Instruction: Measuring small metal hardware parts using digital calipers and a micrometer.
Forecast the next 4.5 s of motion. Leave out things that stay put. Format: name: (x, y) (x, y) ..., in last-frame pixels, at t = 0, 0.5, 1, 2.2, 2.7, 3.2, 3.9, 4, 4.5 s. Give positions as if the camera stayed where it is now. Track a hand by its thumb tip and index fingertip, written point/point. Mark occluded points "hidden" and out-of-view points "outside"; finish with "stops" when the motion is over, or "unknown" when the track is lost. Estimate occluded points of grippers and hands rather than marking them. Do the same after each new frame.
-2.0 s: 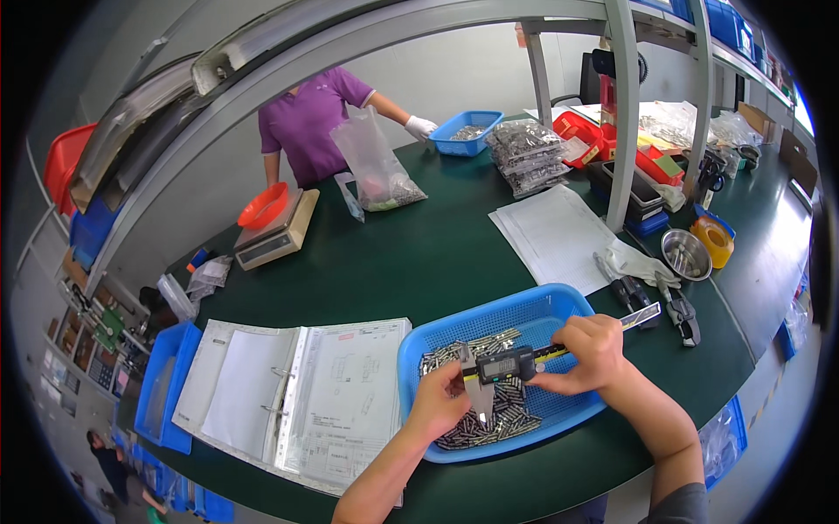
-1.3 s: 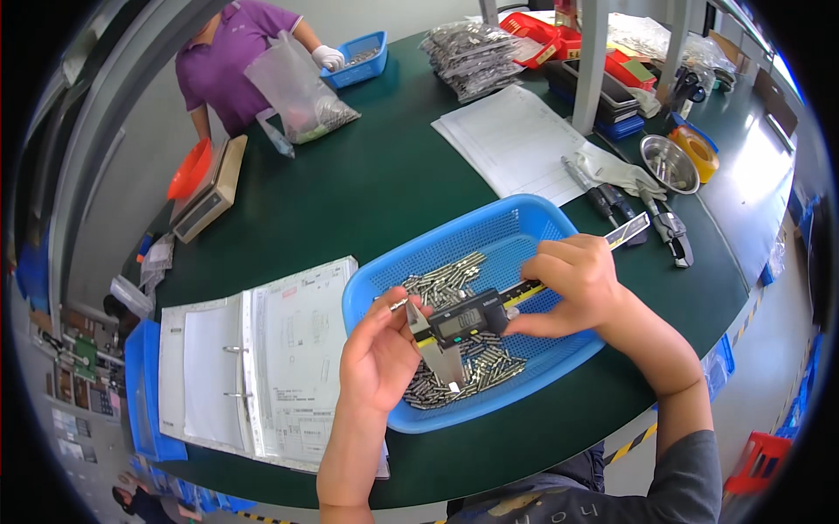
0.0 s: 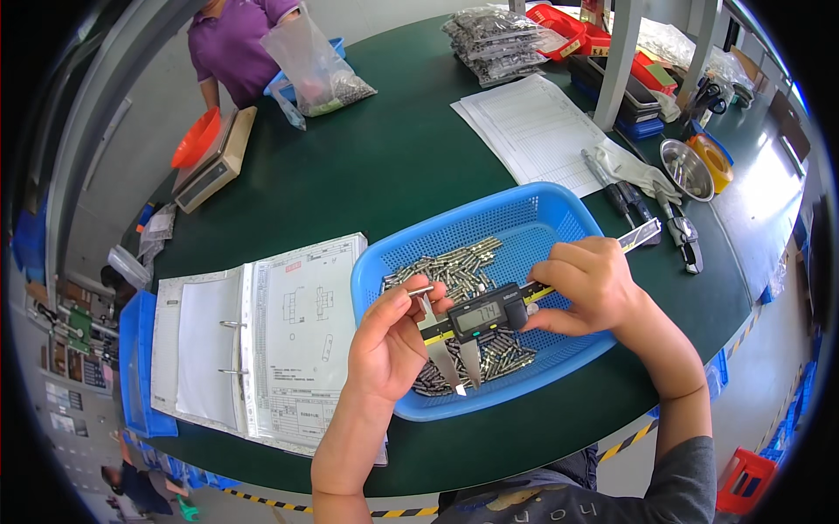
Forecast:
digital caliper: (506, 307) (505, 306) (508, 306) (507, 309) (508, 311) (507, 312) (509, 308) (508, 308) (508, 289)
right hand: (531, 321)/(544, 279) (534, 315)/(543, 278) (538, 312)/(541, 278) (530, 322)/(546, 280) (531, 321)/(547, 282) (532, 322)/(546, 282) (540, 315)/(542, 282) (540, 315)/(541, 282) (531, 297)/(562, 266)

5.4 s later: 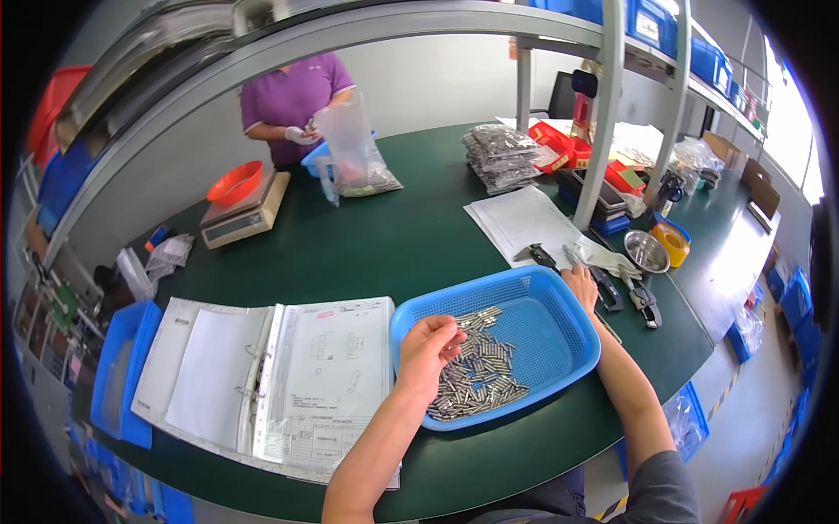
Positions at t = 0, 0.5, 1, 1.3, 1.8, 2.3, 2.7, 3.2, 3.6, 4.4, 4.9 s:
black and silver digital micrometer: (602, 283) (602, 283) (577, 278) (576, 275) (552, 241) (502, 290) (510, 295) (507, 296) (492, 293) (506, 292) (509, 294)
left hand: (449, 325)/(448, 321) (444, 326)/(445, 321) (449, 331)/(449, 324) (448, 331)/(447, 326) (441, 327)/(443, 324) (451, 336)/(455, 329) (462, 351)/(468, 343) (448, 337)/(450, 330) (441, 330)/(445, 327) (455, 338)/(461, 332) (469, 350)/(472, 341)
right hand: (557, 282)/(563, 279) (601, 293)/(609, 289) (581, 286)/(592, 278) (567, 275)/(582, 283) (567, 222)/(531, 225) (530, 242)/(487, 284) (535, 244)/(491, 292) (535, 245)/(489, 295) (526, 247)/(477, 276) (532, 244)/(489, 285) (534, 244)/(491, 286)

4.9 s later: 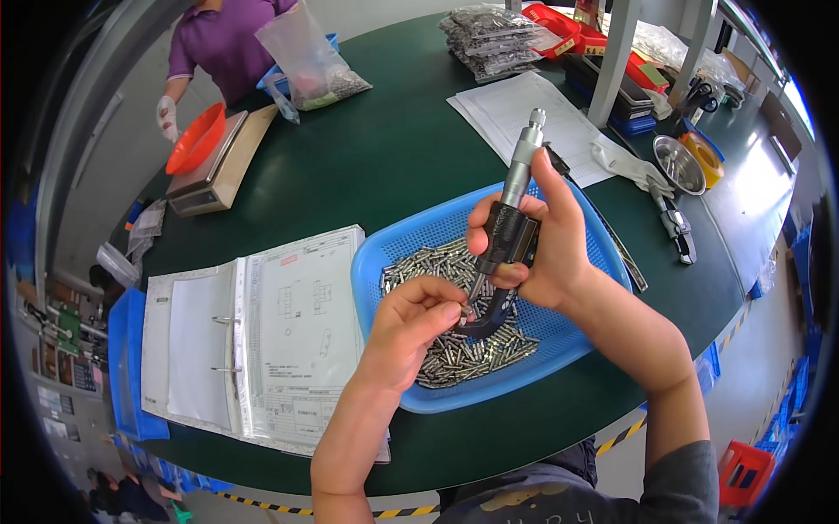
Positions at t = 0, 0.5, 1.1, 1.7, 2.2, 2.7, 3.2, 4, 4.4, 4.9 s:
black and silver digital micrometer: (507, 232) (530, 226) (531, 218) (528, 227) (513, 239) stops
left hand: (454, 308)/(458, 295) (481, 307)/(486, 292) (481, 299)/(484, 286) (478, 308)/(482, 290) (464, 320)/(468, 303) (460, 322)/(464, 305) (463, 319)/(467, 302) stops
right hand: (544, 151)/(480, 217) (565, 150)/(515, 206) (560, 149)/(519, 179) (568, 150)/(517, 190) (563, 149)/(479, 222) (570, 150)/(480, 227) (573, 154)/(486, 227) (567, 157)/(491, 226) (558, 160)/(487, 222) (562, 158)/(484, 219)

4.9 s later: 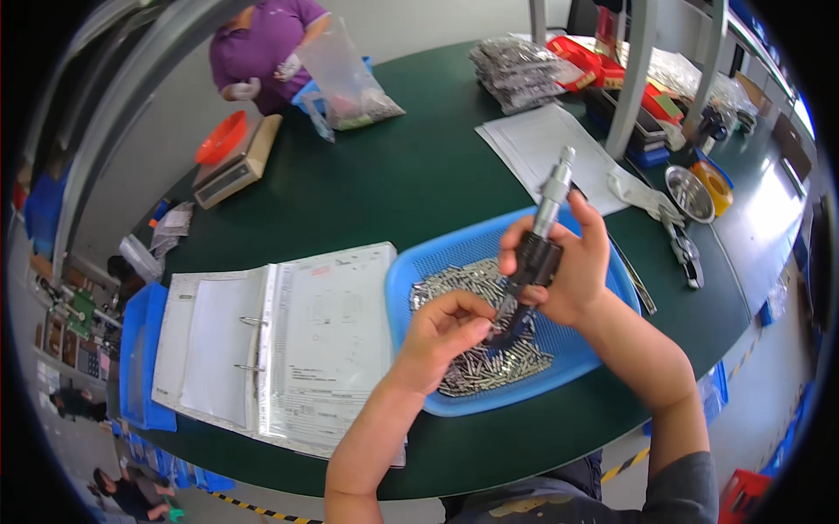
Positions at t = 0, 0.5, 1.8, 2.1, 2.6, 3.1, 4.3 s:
small metal pin: (493, 325) (492, 326) hidden (495, 305) (487, 307) stops
left hand: (486, 325)/(490, 313) (485, 325)/(488, 313) (491, 319)/(476, 290) (500, 316)/(486, 290) (493, 318)/(481, 294) (490, 322)/(475, 291) (494, 323)/(479, 299)

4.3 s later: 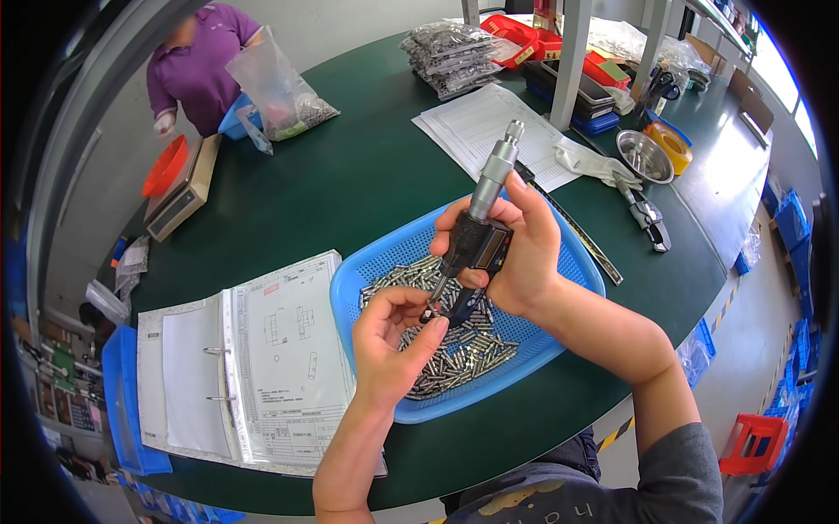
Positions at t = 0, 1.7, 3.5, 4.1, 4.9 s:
black and silver digital micrometer: (475, 240) (485, 207) (471, 248) (496, 241) (499, 224)
left hand: (444, 323)/(425, 300) (434, 326)/(425, 306) (431, 327)/(434, 316) (453, 321)/(456, 313) (454, 306)/(454, 303)
right hand: (517, 169)/(448, 221) (502, 159)/(462, 168) (487, 168)/(439, 236) (504, 167)/(466, 211) (505, 162)/(475, 192)

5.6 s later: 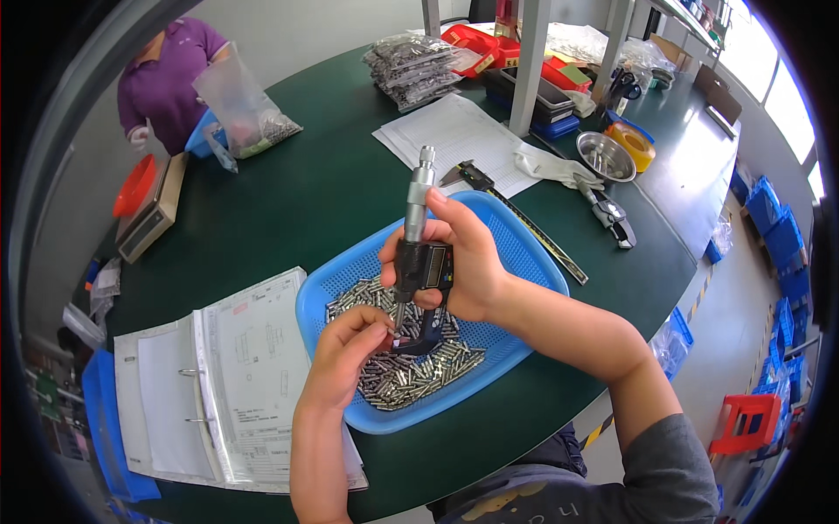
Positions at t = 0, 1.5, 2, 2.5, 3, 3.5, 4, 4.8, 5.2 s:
black and silver digital micrometer: (419, 262) (417, 268) (411, 268) (436, 225) (430, 234) (428, 242) (427, 259) (421, 267) (417, 268)
small metal pin: hidden hidden hidden hidden hidden (384, 315) (393, 331) (401, 339) (394, 343)
left hand: (381, 326)/(390, 326) (394, 334)/(398, 336) (386, 331)/(391, 335) (359, 317)/(358, 309) (390, 330)/(384, 326) (378, 314)/(376, 314) (379, 326)/(382, 316) (386, 329)/(395, 323) (381, 328)/(392, 334)
right hand: (437, 184)/(388, 252) (434, 190)/(387, 260) (429, 190)/(381, 262) (469, 165)/(414, 209) (460, 168)/(404, 214) (454, 173)/(403, 229) (452, 180)/(398, 247) (430, 189)/(392, 263) (430, 187)/(385, 267)

